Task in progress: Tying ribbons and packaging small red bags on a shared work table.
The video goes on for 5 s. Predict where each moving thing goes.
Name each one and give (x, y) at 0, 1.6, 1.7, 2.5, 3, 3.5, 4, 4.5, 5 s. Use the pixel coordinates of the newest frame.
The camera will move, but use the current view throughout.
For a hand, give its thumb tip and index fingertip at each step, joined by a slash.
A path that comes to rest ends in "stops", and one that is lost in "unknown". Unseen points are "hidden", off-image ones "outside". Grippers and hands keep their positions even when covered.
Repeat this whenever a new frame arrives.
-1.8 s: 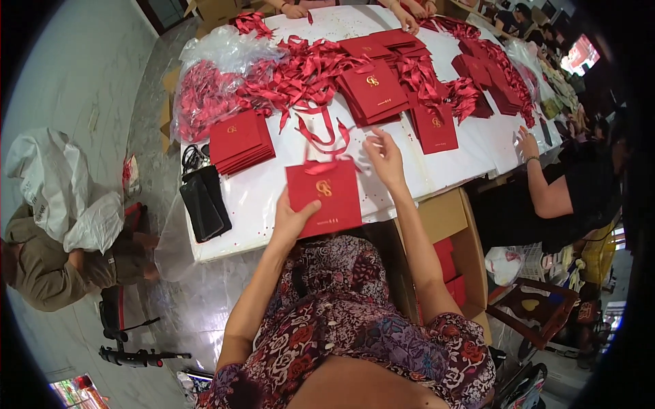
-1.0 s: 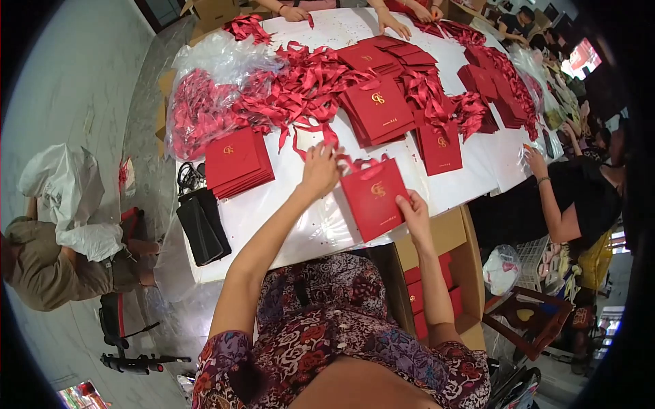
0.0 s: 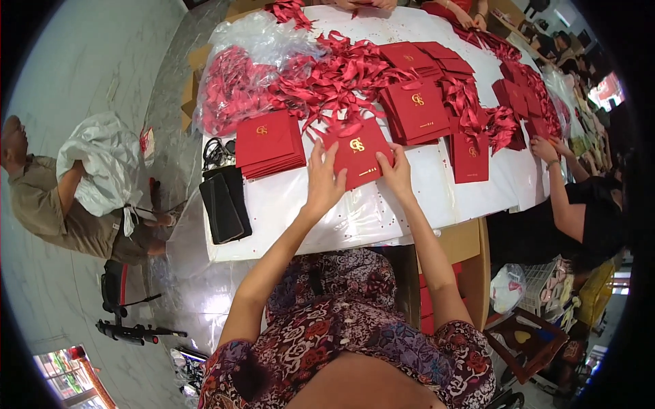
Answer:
red gift bag with gold logo: (359, 153) (367, 132) stops
red gift bag with gold logo: (264, 138) (337, 218) (337, 219) (339, 220) (340, 219) (339, 222) (342, 227) stops
red satin ribbon: hidden (317, 134) (317, 135) (338, 147) (346, 165) (391, 226) (402, 218) stops
left hand: (344, 171)/(336, 143) (354, 249)/(354, 225) (354, 248)/(354, 224) (336, 184)/(329, 177) (344, 200)/(336, 187) (347, 207)/(341, 189) (348, 202)/(345, 198) (353, 204)/(350, 201) (355, 203)/(353, 200)
right hand: (379, 153)/(386, 145) (332, 145)/(328, 138) (334, 149)/(330, 142) (330, 168)/(335, 165) (363, 162)/(365, 164) (386, 193)/(386, 190) (355, 205)/(363, 202) (357, 206)/(366, 204) (356, 206)/(363, 200)

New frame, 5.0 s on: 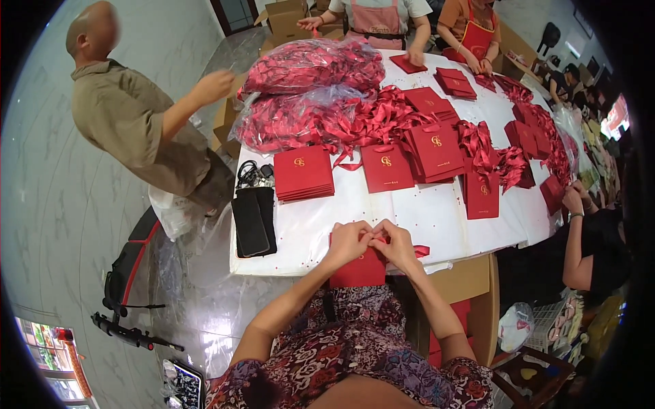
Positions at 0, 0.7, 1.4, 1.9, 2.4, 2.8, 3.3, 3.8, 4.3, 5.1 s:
red gift bag with gold logo: (358, 260) (357, 251) (359, 244) (344, 255) (352, 252) (354, 250) (359, 253) (364, 259) (374, 254) (369, 262)
red satin ribbon: (418, 251) (403, 260) (401, 265) (382, 241) (374, 227) (370, 228) (371, 229) (401, 243) (405, 238) (385, 270)
left hand: (372, 236)/(370, 233) (377, 243)/(380, 238) (380, 238)/(380, 231) (356, 234)/(353, 225) (372, 228)/(371, 223) (375, 243)/(375, 242) (347, 242)/(345, 222) (353, 239)/(355, 229) (361, 233)/(362, 230) (367, 243)/(367, 238)
right hand: (373, 238)/(380, 232) (384, 235)/(383, 238) (380, 226)/(378, 230) (396, 228)/(399, 224) (387, 227)/(391, 225) (380, 240)/(380, 236) (368, 240)/(367, 233) (363, 240)/(366, 239) (365, 239)/(368, 237) (369, 236)/(365, 240)

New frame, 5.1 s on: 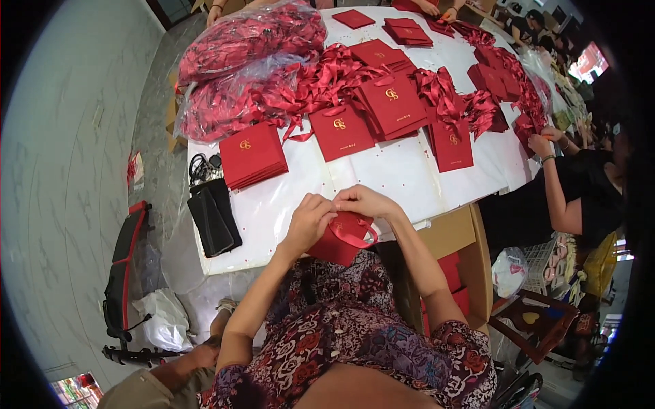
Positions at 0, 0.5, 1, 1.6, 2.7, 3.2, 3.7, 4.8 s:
red gift bag with gold logo: (339, 234) (332, 228) (330, 233) (333, 222) (315, 222) (315, 223) (320, 223) (323, 235)
red satin ribbon: (358, 239) (327, 223) (323, 227) (319, 215) (306, 183) stops
red satin ribbon: hidden hidden hidden hidden hidden (338, 99) (393, 178) (384, 231)
left hand: (333, 214)/(332, 209) (319, 204)/(315, 201) (320, 186)/(314, 182) (316, 189)/(309, 180) (325, 248)/(325, 216) (331, 249)/(325, 218) (340, 244)/(328, 214) (326, 208)/(327, 201)
right hand: (335, 206)/(332, 210) (335, 171)/(334, 173) (330, 182)/(339, 181) (347, 170)/(345, 172) (303, 133)/(300, 129) (336, 101)/(336, 99) (397, 122)/(394, 128) (334, 209)/(338, 204)

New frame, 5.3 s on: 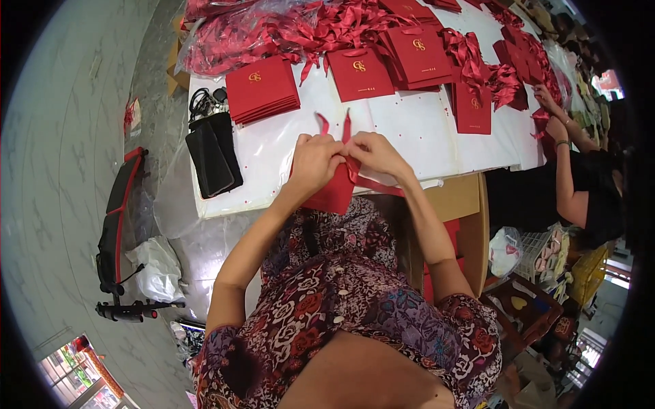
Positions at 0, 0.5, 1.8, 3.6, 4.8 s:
red gift bag with gold logo: (326, 180) (328, 177) (310, 167) (337, 175) (334, 175)
red satin ribbon: (372, 184) (373, 171) (328, 138) (366, 149) (348, 171)
left hand: (341, 159)/(343, 153) (344, 156)/(342, 152) (317, 161)/(314, 159) (315, 164)/(308, 149) (323, 157)/(322, 150)
right hand: (349, 148)/(348, 151) (351, 121)/(347, 124) (333, 154)/(335, 143) (326, 161)/(332, 159) (330, 144)/(330, 147)

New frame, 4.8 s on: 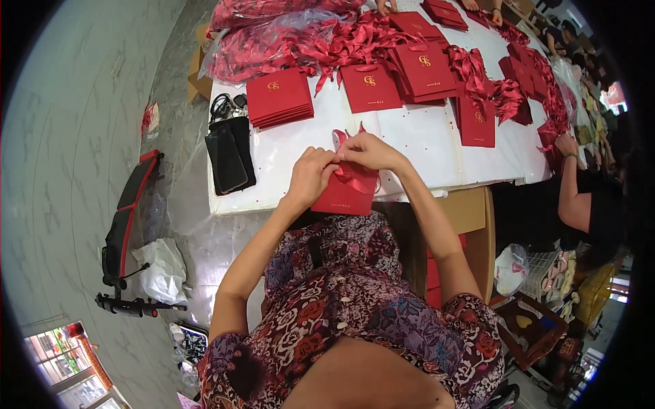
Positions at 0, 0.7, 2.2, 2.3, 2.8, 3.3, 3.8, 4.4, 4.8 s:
red gift bag with gold logo: (345, 185) (340, 185) (342, 177) (342, 174) (353, 172) (355, 124) (370, 89) stops
red gift bag with gold logo: (277, 94) (277, 94) (277, 94) (277, 94) (277, 94) (277, 94) (278, 91) (291, 125) (329, 168)
red satin ribbon: (339, 138) (339, 138) (352, 119) (355, 114) (370, 120) (344, 69) hidden hidden hidden
red satin ribbon: (358, 181) (340, 171) (346, 167) (347, 164) (373, 135) (356, 96) (368, 68) stops
red satin ribbon: (323, 79) (323, 79) (323, 79) (323, 79) (323, 79) (323, 79) (323, 79) (326, 78) (362, 100)
left hand: (335, 167)/(334, 160) (322, 159)/(321, 156) (333, 140)/(331, 135) (332, 140)/(329, 132) (344, 170)/(341, 149) (346, 125)/(336, 108) (306, 119)/(297, 92) (298, 156)/(310, 134) (336, 205)/(346, 182)
right hand: (342, 154)/(342, 157) (359, 120)/(358, 121) (346, 137)/(346, 137) (349, 134)/(349, 133) (370, 106)/(370, 107) (372, 138)/(389, 118) (379, 103)/(391, 83) (325, 99)/(324, 96) (370, 102)/(367, 99)

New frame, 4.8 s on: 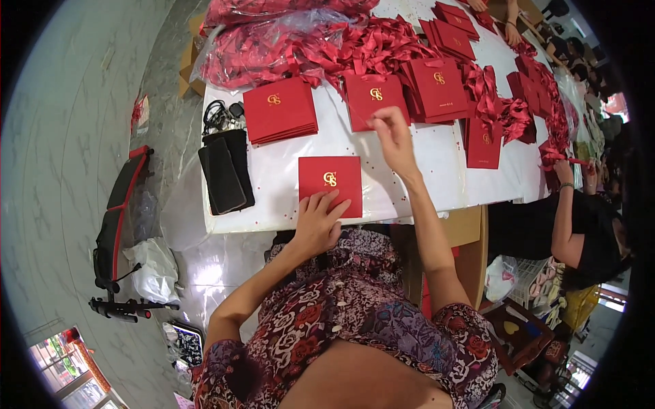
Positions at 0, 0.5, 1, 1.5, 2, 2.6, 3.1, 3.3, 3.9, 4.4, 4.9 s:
red gift bag with gold logo: (331, 187) (334, 190) (335, 203) (333, 208) (326, 198) (326, 199) (337, 200) (341, 202) (345, 203) (347, 199) (341, 206)
red satin ribbon: (370, 123) (361, 165) (381, 169) (382, 171) (377, 211) (363, 181) (374, 180) (377, 186) (379, 187) (380, 178) (365, 208)
left hand: (335, 222)/(347, 200) (341, 182)/(336, 155) (340, 180)/(339, 172) (338, 183)/(339, 174) (347, 182)/(349, 180) (336, 171)/(329, 167) (316, 187)/(311, 169) (324, 188)/(319, 172) (327, 181)/(327, 174) (330, 179)/(325, 173) (337, 183)/(338, 178)
right hand: (376, 120)/(373, 117) (366, 176)/(366, 173) (350, 178)/(356, 177) (346, 178)/(351, 176) (346, 176)/(348, 183) (385, 147)/(391, 151) (393, 135)/(399, 136) (383, 139)/(385, 140) (337, 182)/(341, 181) (341, 174)/(342, 172) (336, 171)/(336, 177)

